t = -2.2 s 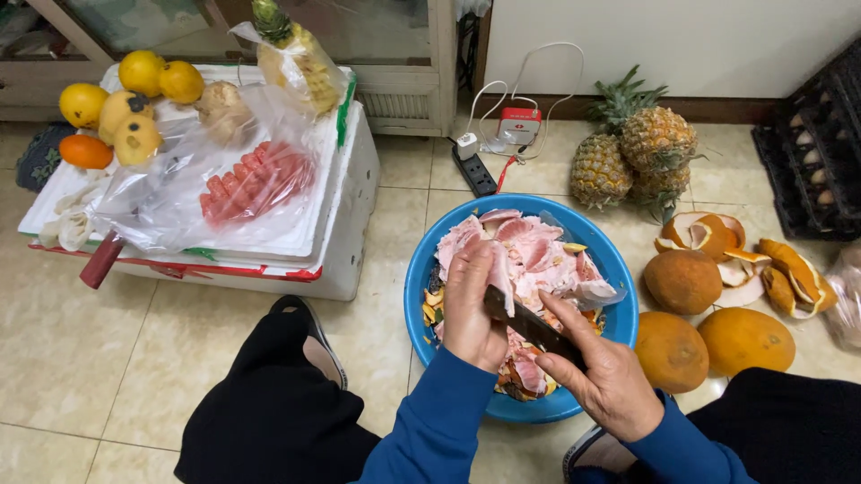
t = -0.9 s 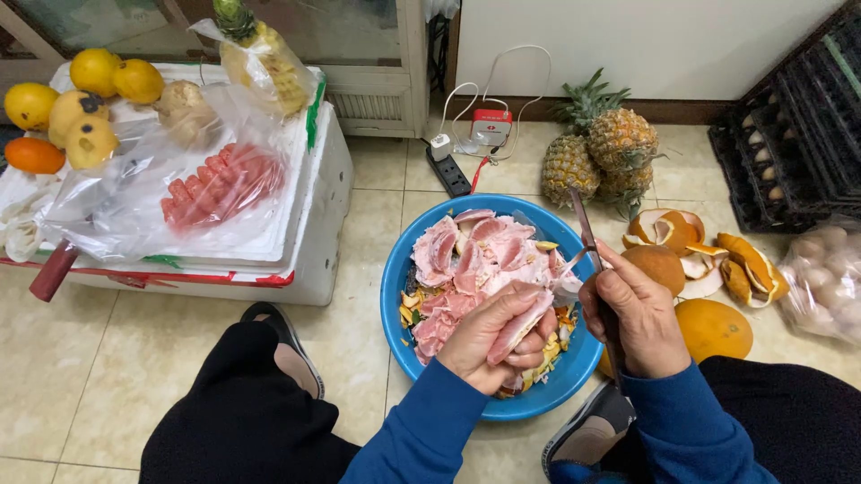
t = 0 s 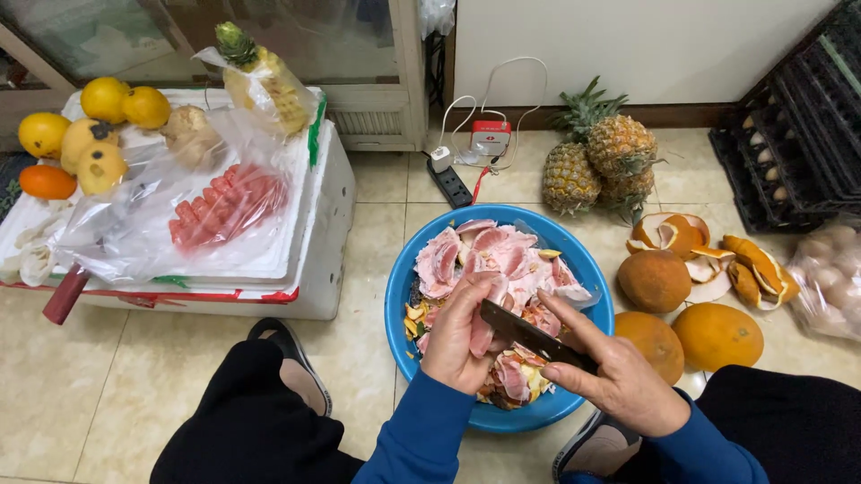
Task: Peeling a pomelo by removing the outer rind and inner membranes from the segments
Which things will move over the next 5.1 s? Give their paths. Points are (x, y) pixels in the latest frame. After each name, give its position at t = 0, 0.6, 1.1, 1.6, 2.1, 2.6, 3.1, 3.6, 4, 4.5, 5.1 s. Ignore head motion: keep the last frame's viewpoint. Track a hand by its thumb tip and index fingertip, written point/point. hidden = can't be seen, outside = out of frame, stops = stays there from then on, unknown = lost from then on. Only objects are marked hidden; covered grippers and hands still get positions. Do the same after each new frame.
dark-bladed knife with wooden handle: (558, 351) (556, 337) (577, 315) (573, 305) (530, 306) (542, 374) stops
pink pomelo segment: (483, 317) (505, 338) (518, 339) (524, 340) (550, 372) (486, 303) (496, 305) (497, 302) (490, 301) stops
left hand: (489, 281)/(492, 283) (502, 290)/(507, 288) (526, 301)/(536, 297) (537, 314)/(538, 311) (576, 341)/(581, 355) (477, 268)/(487, 272) (488, 276)/(494, 274) (483, 271)/(491, 270) (468, 269)/(480, 248) (454, 269)/(470, 270) (466, 265)/(483, 278)
right hand: (547, 371)/(542, 297) (531, 364)/(526, 302) (578, 323)/(552, 283) (575, 314)/(551, 274) (530, 314)/(530, 293) (515, 316)/(522, 312) (514, 312)/(508, 302) (513, 306)/(512, 305) (507, 306)/(505, 303) (496, 314)/(494, 297) (504, 299)/(499, 292)

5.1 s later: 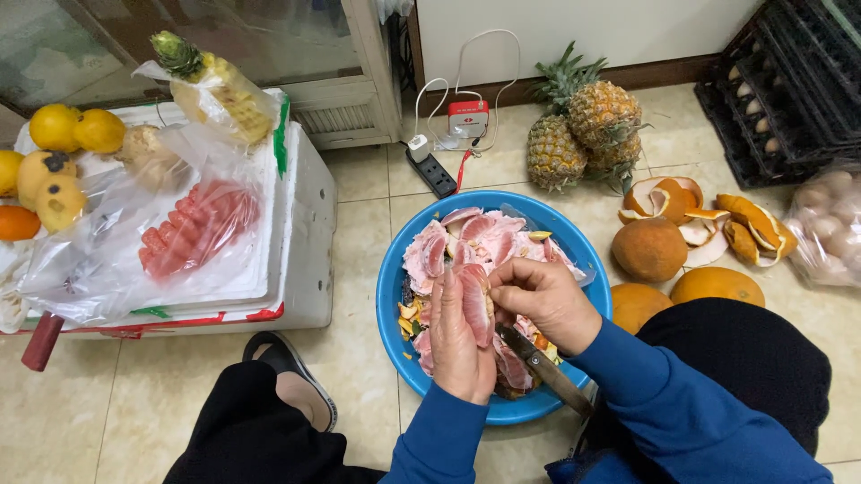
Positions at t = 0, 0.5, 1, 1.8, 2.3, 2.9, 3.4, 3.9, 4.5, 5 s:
pink pomelo segment: (475, 302) (483, 300) (488, 298) (473, 299) (424, 296) (433, 299) (446, 300) stops
left hand: (445, 268)/(465, 280) (451, 274)/(481, 259) (474, 279)/(480, 253) (451, 278)/(474, 257) (392, 264)/(419, 241) (409, 285)/(414, 257) (403, 281)/(427, 258) (418, 270)/(431, 255) (450, 270)/(445, 260) (462, 268)/(460, 261)
right hand: (491, 296)/(485, 288) (502, 289)/(497, 285) (507, 287)/(503, 283) (508, 285)/(508, 289) (503, 299)/(505, 306) (459, 316)/(462, 313) (482, 306)/(491, 306) (473, 323)/(472, 256) (473, 302)/(480, 300) (486, 277)/(493, 281)

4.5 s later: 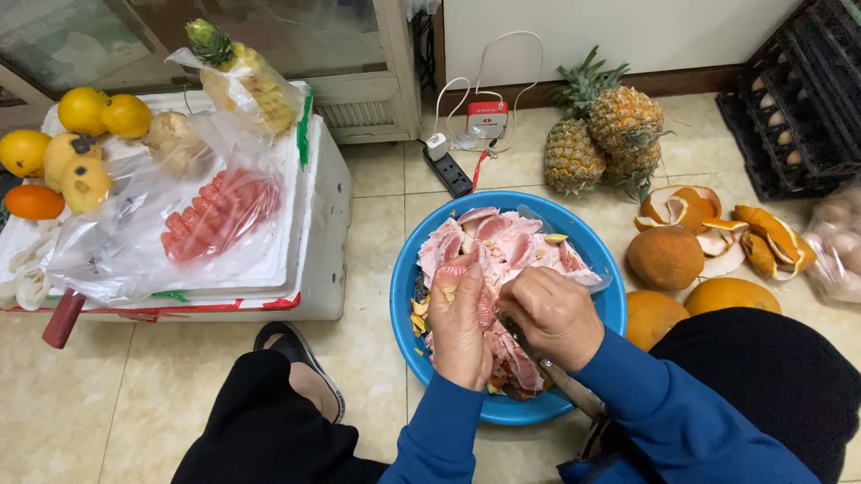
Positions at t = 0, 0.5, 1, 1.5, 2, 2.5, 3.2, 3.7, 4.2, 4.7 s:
pink pomelo segment: (467, 290) (471, 293) (423, 285) (463, 281) (477, 279) (494, 283) (501, 288) (502, 292) (498, 288) (497, 299)
left hand: (473, 267)/(467, 257) (486, 265)/(483, 259) (415, 262)/(415, 252) (451, 265)/(441, 252) (460, 269)/(452, 274) (479, 275)/(484, 273) (495, 273)/(500, 260) (490, 272)/(501, 269) (497, 274)/(504, 260) (468, 274)/(482, 267)
right hand: (495, 300)/(502, 299) (508, 276)/(515, 280) (512, 298)/(525, 294) (509, 288)/(512, 280) (519, 290)/(513, 275) (514, 282)/(513, 270) (514, 294)/(513, 287) (520, 284)/(518, 274) (513, 282)/(514, 284) (523, 286)/(522, 291)

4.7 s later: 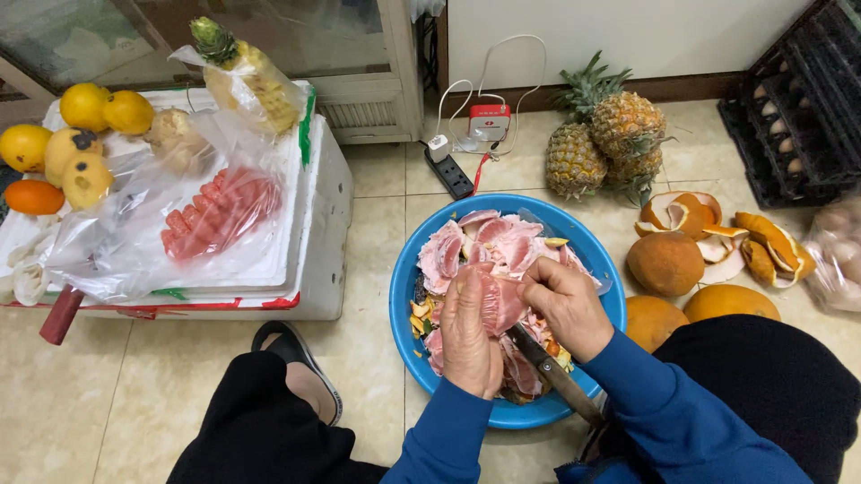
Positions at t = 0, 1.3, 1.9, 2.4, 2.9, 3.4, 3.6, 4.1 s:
pink pomelo segment: (496, 302) (476, 303) (471, 288) (497, 293) (496, 311) (487, 311) (484, 303) (493, 301)
left hand: (468, 276)/(482, 270) (458, 267)/(476, 272) (432, 268)/(466, 253) (490, 276)/(480, 256) (482, 280)/(477, 278) (486, 279)/(486, 279) (470, 274)/(467, 271) (478, 272)/(472, 264)
right hand: (523, 289)/(521, 294) (544, 259)/(547, 253) (505, 299)/(506, 280) (507, 286)/(510, 271) (515, 293)/(514, 283) (501, 312)/(500, 299) (508, 315)/(509, 307) (515, 293)/(507, 284)

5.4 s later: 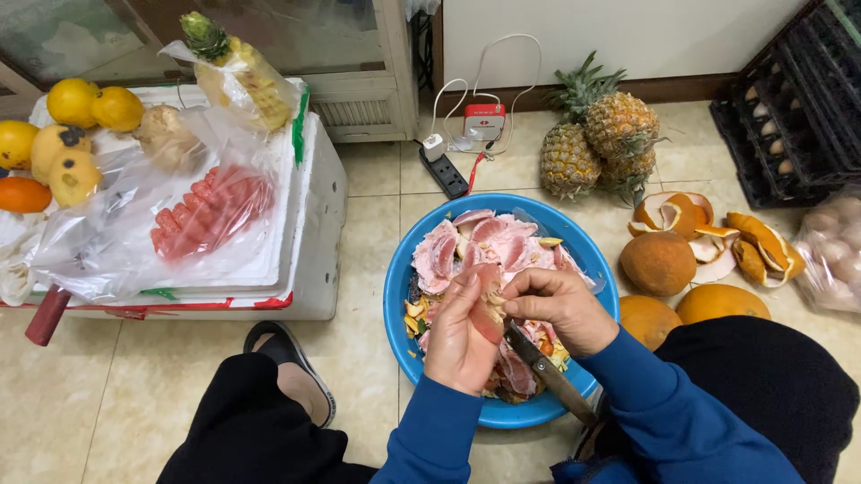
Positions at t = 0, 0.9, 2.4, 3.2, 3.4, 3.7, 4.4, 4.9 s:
left hand: (474, 277)/(475, 271) (465, 270)/(467, 268) (470, 274)/(472, 260) (472, 271)/(478, 258) (473, 273)/(479, 259) (467, 273)/(476, 261) (460, 265)/(471, 254) (471, 270)/(477, 256)
right hand: (504, 305)/(503, 294) (508, 304)/(506, 294) (517, 302)/(521, 305) (513, 314)/(513, 314) (512, 319)/(513, 316) (513, 321)/(514, 316) (506, 319)/(507, 306) (508, 320)/(508, 299)

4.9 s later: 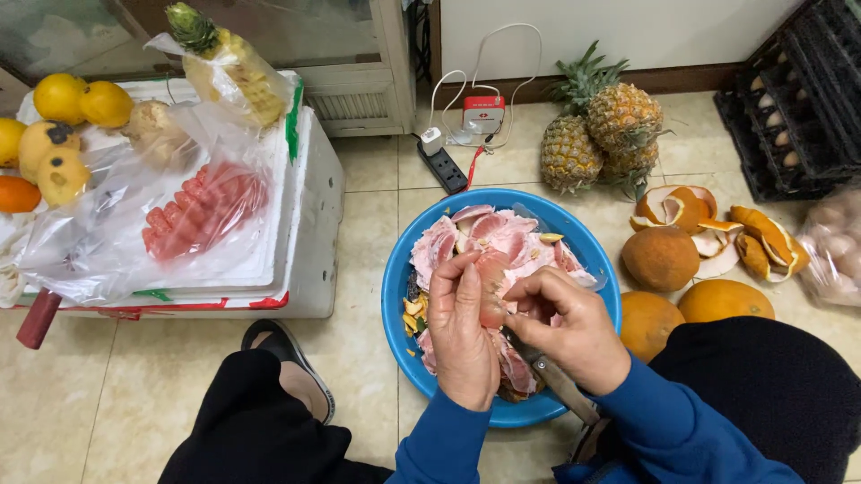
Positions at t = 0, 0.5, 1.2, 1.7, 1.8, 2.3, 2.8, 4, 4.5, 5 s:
dark-bladed knife with wooden handle: (543, 367) (543, 367) (543, 367) (543, 367) (543, 367) (543, 367) (543, 367) (527, 348) (551, 369) (529, 369)
pink pomelo segment: (491, 290) (501, 287) (485, 294) (498, 296) (498, 296) (495, 294) (492, 299) (481, 300) (475, 300) (467, 297)
left hand: (470, 271)/(477, 256) (486, 275)/(488, 262) (460, 269)/(465, 257) (477, 273)/(475, 239) (478, 274)/(474, 238) (469, 273)/(472, 246) (462, 271)/(472, 264) (457, 260)/(478, 247) (455, 259)/(471, 244) (428, 263)/(456, 258)
right hand: (508, 321)/(508, 300) (512, 315)/(510, 317) (532, 298)/(541, 305) (515, 304)/(504, 276) (518, 298)/(511, 272) (517, 306)/(514, 269) (518, 302)/(522, 301) (518, 367)/(514, 312) (533, 356)/(522, 294) (530, 400)/(526, 327)

